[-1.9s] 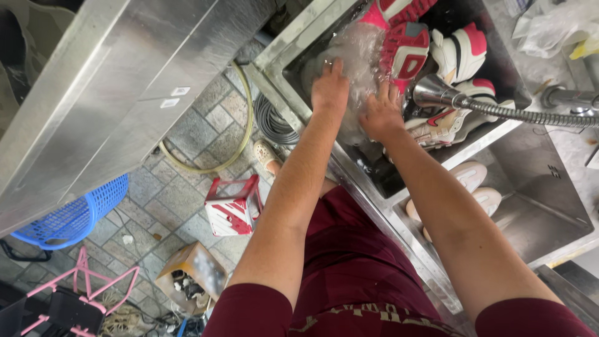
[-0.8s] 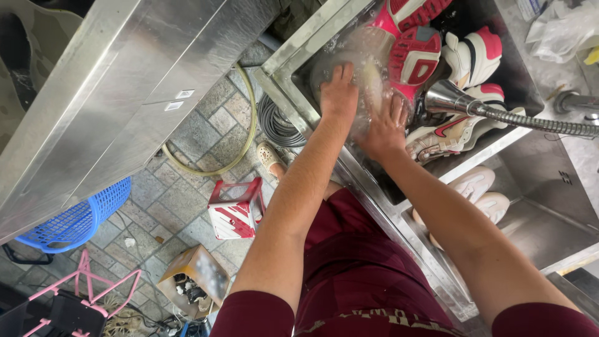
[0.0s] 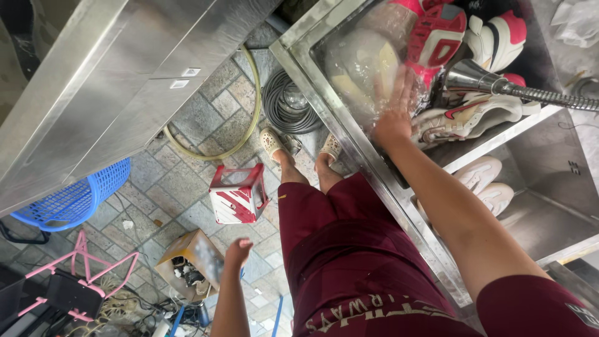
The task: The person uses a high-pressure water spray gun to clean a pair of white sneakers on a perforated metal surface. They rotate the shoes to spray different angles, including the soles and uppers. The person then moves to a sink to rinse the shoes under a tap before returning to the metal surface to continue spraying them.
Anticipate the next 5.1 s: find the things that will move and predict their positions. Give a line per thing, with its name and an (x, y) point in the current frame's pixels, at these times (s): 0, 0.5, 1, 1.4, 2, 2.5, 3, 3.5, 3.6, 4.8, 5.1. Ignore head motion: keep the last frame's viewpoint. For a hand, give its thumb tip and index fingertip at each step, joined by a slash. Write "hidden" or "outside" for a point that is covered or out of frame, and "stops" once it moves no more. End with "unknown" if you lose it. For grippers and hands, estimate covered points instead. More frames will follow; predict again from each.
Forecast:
white and yellow sneaker: (376, 67) (389, 73) (447, 76) (453, 67) (448, 59) (455, 69) (455, 69) (456, 60) (456, 66) (463, 90) (463, 90)
white and yellow sneaker: (348, 86) (348, 86) (348, 86) (348, 86) (348, 86) (419, 82) (412, 82) (412, 80) (419, 84) (410, 102) (410, 102)
left hand: (255, 239)/(249, 235) (266, 221)/(264, 215) (258, 218)/(254, 212) (339, 154)/(341, 145) (420, 90)/(447, 74) (428, 96)/(426, 82) (417, 91)/(414, 77) (415, 75)/(415, 62) (427, 82)/(428, 51) (446, 103)/(470, 71) (407, 155)/(415, 148)
right hand: (364, 119)/(383, 108) (379, 123)/(403, 80) (448, 110)/(478, 87) (451, 99)/(485, 76) (460, 104)/(480, 76) (422, 134)/(430, 123) (435, 131)/(436, 115) (452, 129)/(478, 92) (450, 129)/(470, 97) (560, 177)/outside (501, 225)/(511, 218)

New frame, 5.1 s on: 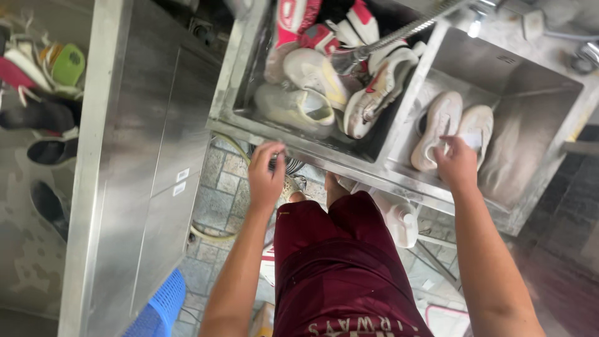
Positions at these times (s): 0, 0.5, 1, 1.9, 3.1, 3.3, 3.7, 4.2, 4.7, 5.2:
cream sneaker with paper tag: (473, 136) (510, 161) (589, 180) (435, 127) outside outside outside outside stops
cream sneaker: (437, 129) (437, 129) (437, 129) (441, 134) outside outside (582, 303) (564, 254) (531, 243) (522, 280)
left hand: (281, 156)/(282, 147) (264, 249)/(260, 242) (275, 254)/(273, 247) (269, 274)/(267, 265) outside/(466, 319) outside/(511, 306) (551, 263)/(562, 240) (553, 246)/(563, 236) (533, 280)/(511, 266) (508, 285)/(515, 279)
right hand: (437, 151)/(444, 139) (454, 194)/(464, 175) (459, 177)/(460, 169) (387, 167)/(391, 152) outside outside (530, 332)/(530, 324) (519, 281)/(535, 270) (586, 275)/outside (574, 284)/outside

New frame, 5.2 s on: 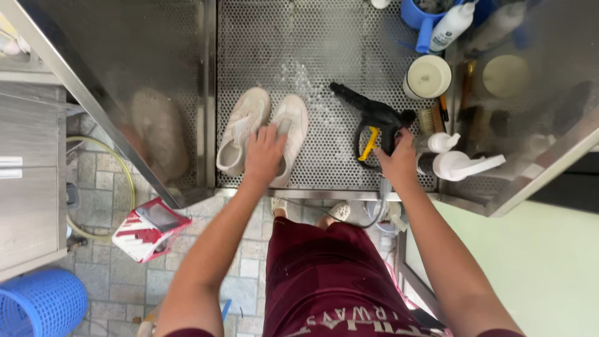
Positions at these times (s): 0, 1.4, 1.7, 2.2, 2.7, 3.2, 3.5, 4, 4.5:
cream sneaker: (286, 138) (262, 80) (275, 75) (257, 44) (262, 44) (262, 46) (259, 46) (263, 60) (268, 60)
black spray gun with yellow trigger: (378, 120) (224, 8) (292, 60) (335, 79) (325, 61) (324, 71) (326, 80) (325, 80) (313, 88)
left hand: (278, 148)/(280, 138) (331, 154)/(327, 138) (293, 113)/(285, 112) (369, 160)/(354, 126) (291, 66)/(285, 73) (288, 61)/(286, 67) (287, 60)/(285, 72) (291, 86)/(280, 85) (284, 66)/(276, 73)
right hand: (377, 149)/(400, 131) (376, 151)/(354, 144) (412, 163)/(387, 169) (383, 156)/(371, 157) (398, 163)/(384, 173) (387, 167)/(379, 176) (384, 170)/(377, 177) (378, 171)/(367, 174) (362, 181)/(363, 186)

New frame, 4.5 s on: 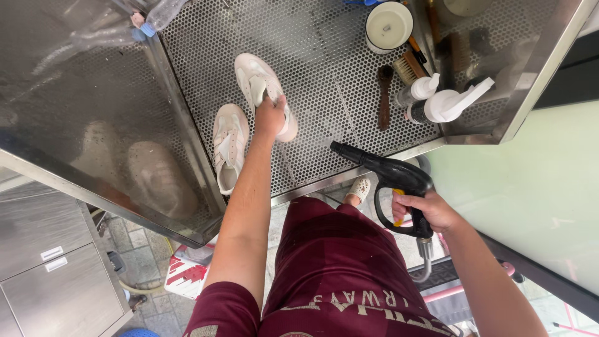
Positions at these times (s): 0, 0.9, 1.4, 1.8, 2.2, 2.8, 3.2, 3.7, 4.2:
cream sneaker: (266, 95) (272, 114) (274, 106) (274, 105) (272, 106) (283, 114) (283, 119) stops
black spray gun with yellow trigger: (395, 177) (401, 175) (408, 169) (404, 166) (401, 170) (397, 171) (391, 167) (390, 159) (397, 154)
left hand: (283, 96)/(275, 103) (269, 102)/(279, 98) (253, 91)/(282, 85) (248, 94)/(282, 87) (245, 95)/(282, 86) (276, 103)/(290, 103) (268, 99)/(282, 94) (264, 101)/(284, 96) (264, 103)/(283, 97)
right hand: (398, 196)/(399, 200) (409, 193)/(398, 197) (407, 192)/(404, 198) (404, 190)/(403, 196) (404, 193)/(405, 201) (401, 191)/(391, 193) (396, 185)/(389, 192) (393, 177)/(395, 187) (399, 172)/(401, 183)

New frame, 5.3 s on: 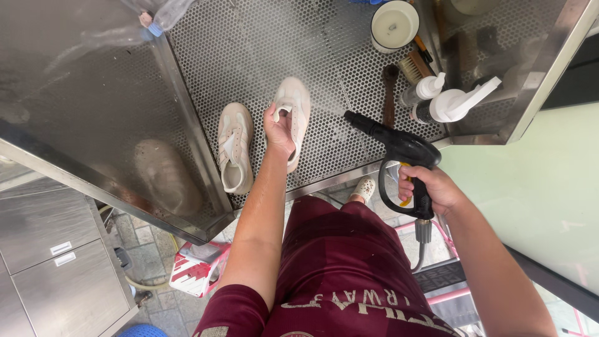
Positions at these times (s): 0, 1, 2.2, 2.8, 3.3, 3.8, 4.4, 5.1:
cream sneaker: (289, 123) (292, 120) (299, 120) (331, 138) (282, 105) (286, 115) (284, 67) (282, 53)
black spray gun with yellow trigger: (404, 149) (410, 151) (412, 133) (390, 105) (414, 142) (409, 153) (399, 150) (386, 158)
left hand: (272, 104)/(290, 100) (285, 118)/(293, 100) (274, 122)/(295, 103) (296, 154)/(326, 130) (308, 141)/(303, 113) (294, 140)/(283, 139) (277, 77)/(269, 65) (281, 67)/(265, 59)
right hand: (404, 168)/(407, 178) (407, 175)/(408, 182) (403, 160)/(398, 155) (361, 143)/(371, 128) (405, 169)/(408, 165) (400, 176)/(401, 174) (394, 176)/(392, 173) (382, 177)/(385, 183)

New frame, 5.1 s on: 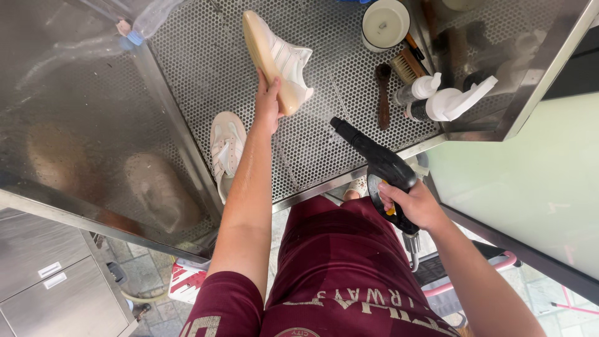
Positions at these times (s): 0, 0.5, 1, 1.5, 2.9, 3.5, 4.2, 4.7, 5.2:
cream sneaker: (277, 64) (277, 64) (278, 64) (285, 85) (273, 84) (272, 84) (289, 84) (305, 88) (307, 93)
black spray gun with yellow trigger: (385, 167) (386, 163) (384, 164) (403, 163) (399, 154) (406, 151) (402, 141) (396, 138) (406, 126)
left hand: (276, 78)/(260, 69) (276, 80)/(260, 73) (274, 81)/(260, 70) (266, 108)/(266, 103) (267, 100)/(277, 90) (270, 100)/(279, 89) (282, 93)/(266, 76) (305, 105)/(284, 89) (308, 108)/(289, 91)
right hand: (381, 186)/(384, 192) (382, 185)/(386, 191) (379, 184)/(380, 189) (401, 186)/(397, 185) (397, 177)/(398, 182) (402, 175)/(399, 179) (400, 163)/(395, 170) (393, 158)/(395, 168) (400, 148)/(400, 153)

